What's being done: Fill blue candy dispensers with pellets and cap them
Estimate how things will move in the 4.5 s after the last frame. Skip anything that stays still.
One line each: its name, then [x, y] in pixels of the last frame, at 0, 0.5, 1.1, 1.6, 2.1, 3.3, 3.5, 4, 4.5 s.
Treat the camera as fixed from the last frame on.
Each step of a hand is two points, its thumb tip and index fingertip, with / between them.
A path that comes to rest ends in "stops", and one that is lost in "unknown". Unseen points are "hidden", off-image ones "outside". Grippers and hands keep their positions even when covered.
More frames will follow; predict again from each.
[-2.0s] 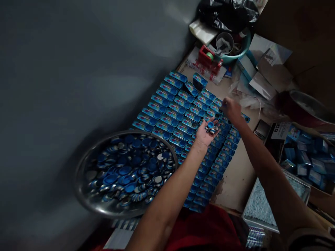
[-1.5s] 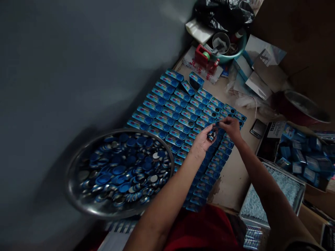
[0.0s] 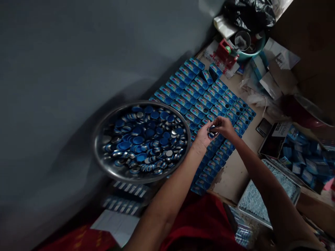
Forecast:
handful of blue and silver caps: [213, 131] [209, 136] [212, 133] [217, 124] [215, 119] [225, 108] [224, 110] [231, 119] [225, 111]
left hand: [210, 121]/[214, 121] [206, 125]/[211, 124] [210, 125]/[215, 122] [216, 115]/[222, 111] [211, 108]/[219, 106] [224, 97]/[230, 94] [223, 98]/[229, 95] [233, 111]/[239, 108] [226, 102]/[231, 99]
right hand: [211, 129]/[215, 126] [208, 110]/[208, 109] [218, 131]/[214, 130] [231, 109]/[229, 108] [227, 103]/[227, 102] unknown

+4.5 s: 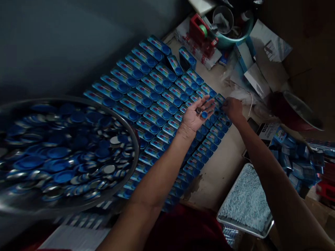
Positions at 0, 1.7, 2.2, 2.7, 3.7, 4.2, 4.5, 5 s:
handful of blue and silver caps: [200, 110] [192, 121] hidden hidden hidden hidden hidden hidden
small bunch of blue and silver caps: hidden hidden hidden hidden [206, 147] [216, 131] [216, 127] [220, 135]
left hand: [200, 99]/[208, 95] [185, 105]/[204, 107] [223, 126]/[219, 121] [109, 148]/[81, 131] [216, 136]/[210, 139] [230, 134]/[223, 132] [228, 130]/[223, 127] [227, 140]/[227, 132]
right hand: [225, 107]/[224, 104] [201, 118]/[204, 119] [241, 116]/[239, 113] unknown

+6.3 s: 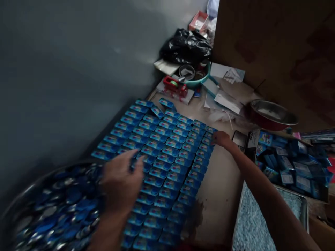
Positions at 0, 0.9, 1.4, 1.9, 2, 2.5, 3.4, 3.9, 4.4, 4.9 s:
holographic sheet with white back: [228, 74] [189, 77] [195, 136] [195, 154] [197, 155] [220, 141] [198, 146] [187, 157] [149, 156] [191, 162]
teal candy display box: [211, 87] [211, 104] [219, 160] [210, 183] [211, 184] [242, 196] [217, 196] [212, 185] [233, 199] [256, 187]
left hand: [145, 159]/[139, 145] [191, 145]/[185, 133] [175, 160]/[171, 147] unknown
right hand: [212, 138]/[214, 138] [223, 125]/[223, 125] [224, 168]/[222, 166] [216, 191]/[212, 189] [219, 194]/[215, 191] [238, 208]/[227, 204] [221, 205]/[215, 207] [222, 200]/[222, 197] [247, 209]/[248, 201] [277, 194]/[267, 172]

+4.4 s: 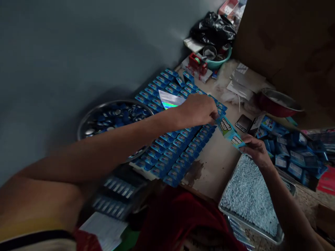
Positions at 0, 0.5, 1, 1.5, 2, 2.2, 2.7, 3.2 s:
holographic sheet with white back: [174, 101] [203, 119] [195, 125] [187, 117] [181, 116] [186, 114] [169, 96] [166, 88]
teal candy display box: [229, 132] [246, 115] [241, 108] [231, 119] [231, 117] [243, 122] [232, 134] [211, 113]
left hand: [211, 121]/[211, 120] [211, 107]/[215, 102] [209, 106]/[209, 104] [209, 110]/[212, 107] [195, 110]/[199, 107] [188, 103]/[190, 98] [170, 73]/[164, 70] [161, 57]/[161, 56]
right hand: [238, 149]/[240, 145] [261, 124]/[258, 118] [254, 115]/[252, 109] [240, 133]/[236, 110] [232, 105]/[233, 109] [243, 108]/[244, 111] [234, 121]/[234, 121] [219, 104]/[222, 100]

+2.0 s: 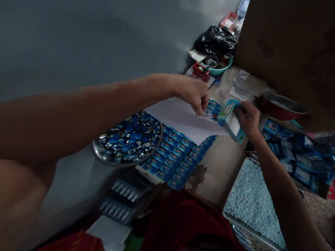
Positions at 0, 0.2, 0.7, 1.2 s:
holographic sheet with white back: [186, 120] [190, 118] [175, 103] [172, 95]
teal candy display box: [233, 121] [245, 125] [235, 138] [214, 118]
left hand: [199, 114]/[202, 112] [192, 108]/[193, 103] [176, 82]/[171, 79] [169, 69]/[168, 68]
right hand: [234, 109]/[235, 113] [245, 112]/[245, 114] [236, 124]/[237, 125] [221, 108]/[224, 105]

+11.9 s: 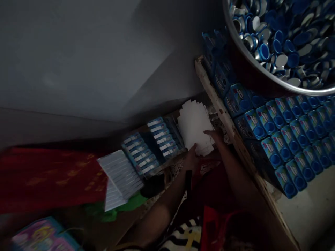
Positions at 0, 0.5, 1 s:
stack of white die-cut box blanks: [196, 127] [179, 171] outside
right hand: [204, 132]/[210, 128] [184, 181]/[183, 181] outside

